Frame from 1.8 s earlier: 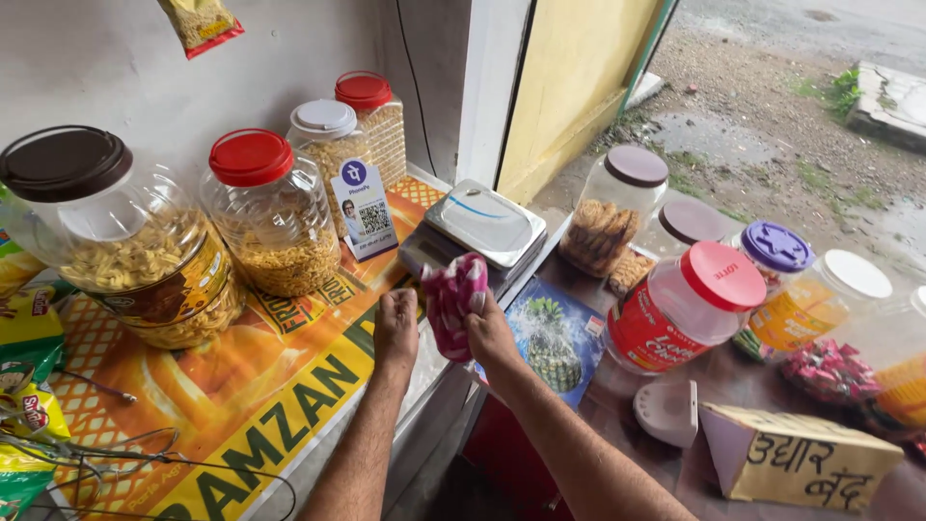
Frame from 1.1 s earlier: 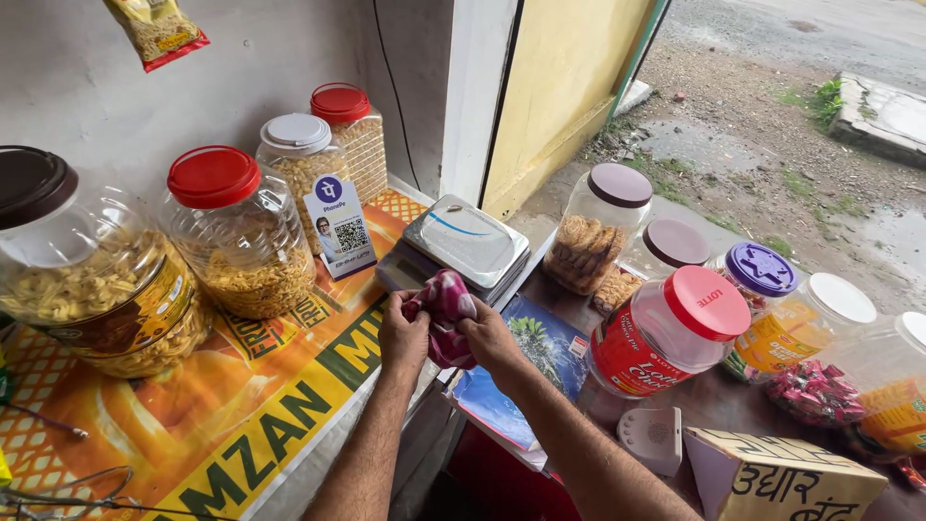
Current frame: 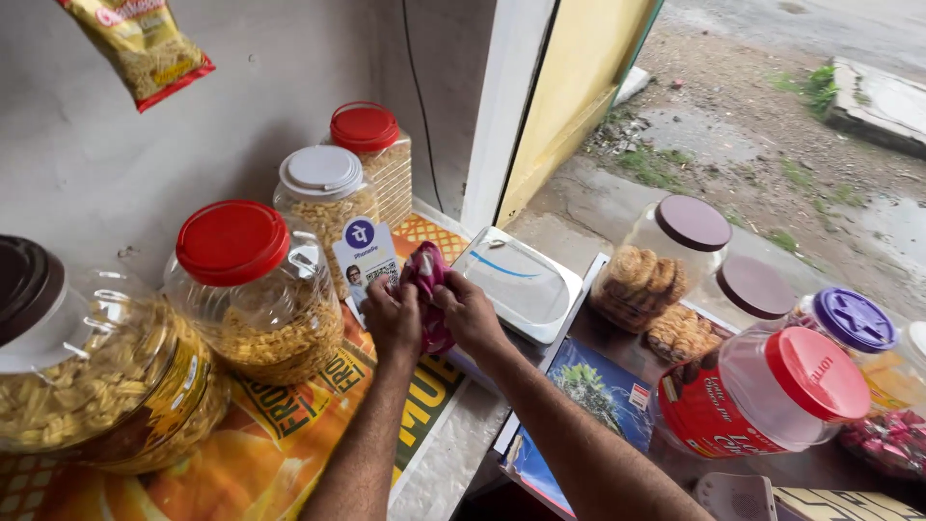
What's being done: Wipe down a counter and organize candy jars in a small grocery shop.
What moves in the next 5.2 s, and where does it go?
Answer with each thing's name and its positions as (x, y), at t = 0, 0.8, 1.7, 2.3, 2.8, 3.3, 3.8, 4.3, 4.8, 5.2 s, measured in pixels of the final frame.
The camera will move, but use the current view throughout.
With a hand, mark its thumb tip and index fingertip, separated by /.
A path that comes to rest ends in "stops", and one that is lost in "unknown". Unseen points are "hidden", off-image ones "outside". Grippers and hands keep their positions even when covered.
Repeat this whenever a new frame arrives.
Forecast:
pink and white cloth: (428, 292) (408, 298) (393, 280) (463, 371) outside outside outside outside outside outside
PhonePe QR code stand: (369, 266) (369, 270) (373, 254) (418, 317) (542, 459) outside outside outside outside outside
left hand: (414, 286)/(389, 277) (383, 287)/(362, 300) (375, 283)/(392, 278) (388, 347)/(456, 321) (541, 512)/(575, 448) outside outside outside outside outside
right hand: (437, 287)/(431, 278) (411, 292)/(420, 279) (391, 321)/(396, 300) (449, 433)/(450, 384) outside/(631, 519) outside outside outside outside outside

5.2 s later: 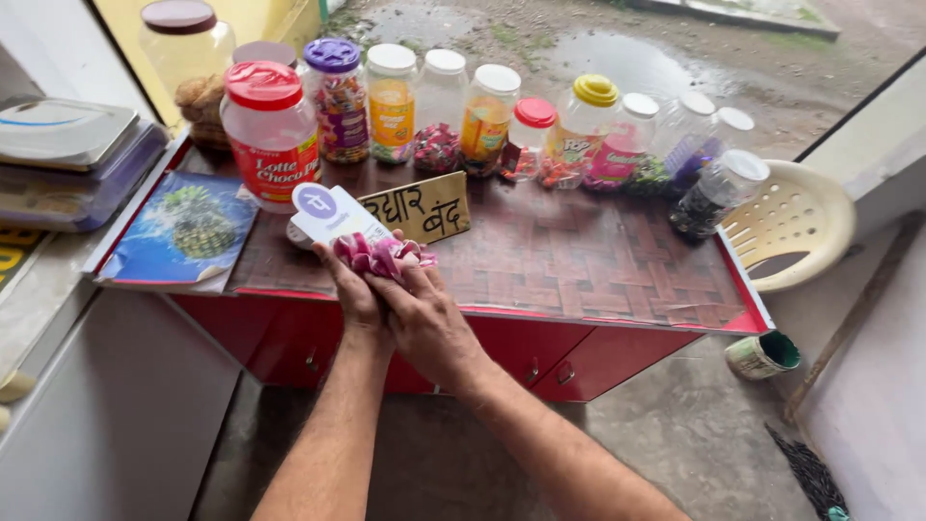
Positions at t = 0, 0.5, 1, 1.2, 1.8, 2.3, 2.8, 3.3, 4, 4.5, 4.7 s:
pink and white cloth: (379, 256) (404, 329) (427, 303) (428, 235) (439, 308) (424, 249) (430, 217) (465, 189) (468, 182) (425, 164) (388, 181)
PhonePe QR code stand: (344, 229) (362, 217) (366, 217) (371, 213) (407, 222) (417, 224) (416, 225) (449, 214) (457, 223) (465, 229) (468, 232)
left hand: (319, 243)/(393, 230) (305, 216)/(371, 188) (306, 214)/(375, 183) (324, 218)/(389, 197) (377, 219)/(415, 212) (376, 205)/(399, 192) (401, 202)/(378, 178) (447, 180)/(426, 166) (441, 178)/(437, 181) (401, 164)/(415, 167) (351, 172)/(385, 182)
right hand: (397, 300)/(376, 271) (417, 289)/(401, 288) (448, 272)/(437, 280) (438, 248)/(448, 217) (409, 252)/(427, 252) (412, 264)/(423, 238) (422, 246)/(433, 213) (460, 212)/(464, 188) (469, 206)/(467, 180) (434, 173)/(440, 134) (391, 186)/(390, 150)

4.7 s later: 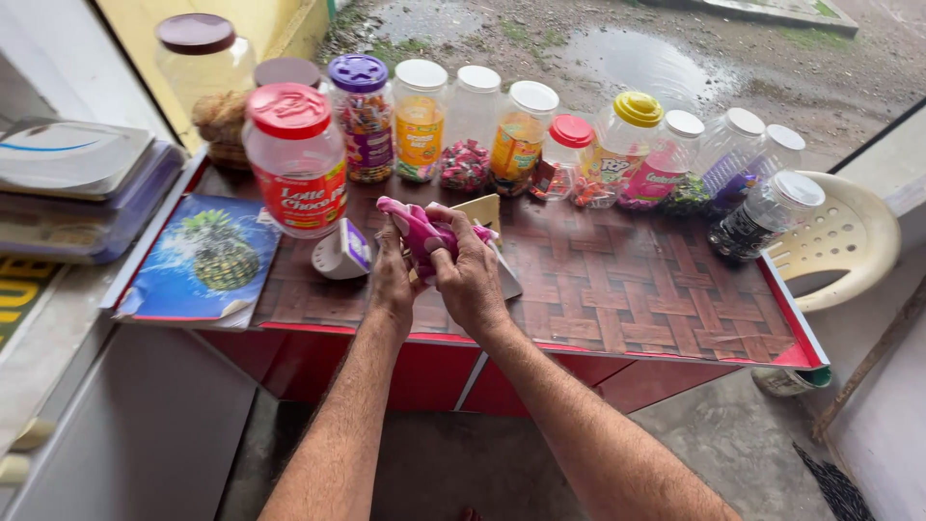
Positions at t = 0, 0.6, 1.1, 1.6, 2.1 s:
pink and white cloth: (425, 233) (280, 327) (207, 340) (151, 358) outside
left hand: (384, 222)/(416, 228) (271, 307)/(258, 289) (191, 332)/(179, 313) (132, 358)/(75, 361) outside
right hand: (434, 245)/(432, 205) (290, 332)/(298, 288) (240, 302)/(236, 303) (144, 349)/(128, 339) outside

